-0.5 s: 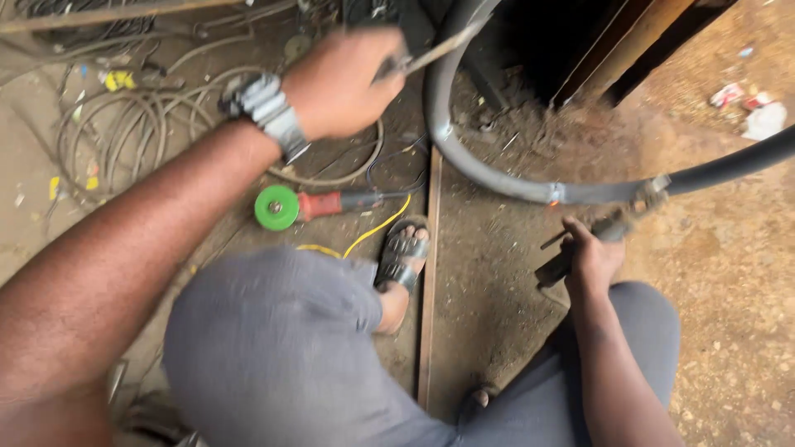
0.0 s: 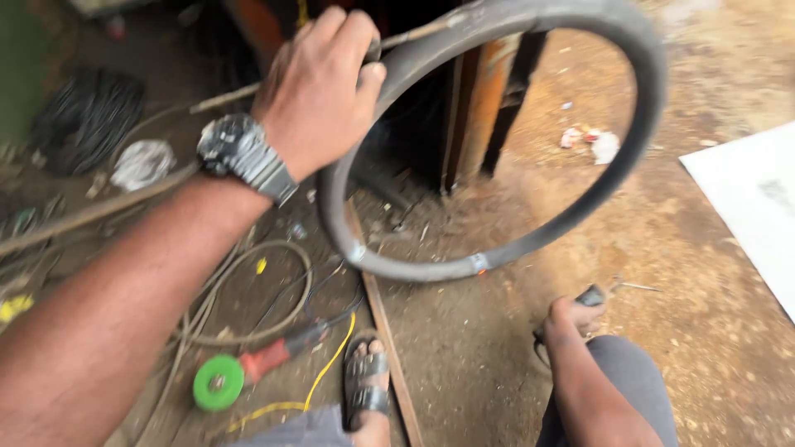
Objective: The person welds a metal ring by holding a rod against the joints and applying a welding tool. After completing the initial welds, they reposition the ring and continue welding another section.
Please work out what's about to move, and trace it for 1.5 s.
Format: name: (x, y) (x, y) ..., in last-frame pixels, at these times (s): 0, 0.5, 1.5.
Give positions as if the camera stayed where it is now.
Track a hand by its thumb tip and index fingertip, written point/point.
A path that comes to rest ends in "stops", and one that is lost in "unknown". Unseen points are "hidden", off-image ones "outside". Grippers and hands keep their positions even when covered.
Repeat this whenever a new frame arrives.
gray metal ring: (479, 262) (477, 241) (413, 235)
welding electrode holder: (576, 310) (562, 293) (562, 293)
thin metal rod: (342, 60) outside hidden
left hand: (379, 67)/(367, 53) (443, 43)/(414, 25) (319, 195)/(293, 147)
right hand: (572, 302)/(603, 307) (568, 212)/(590, 215) (702, 134)/(727, 117)

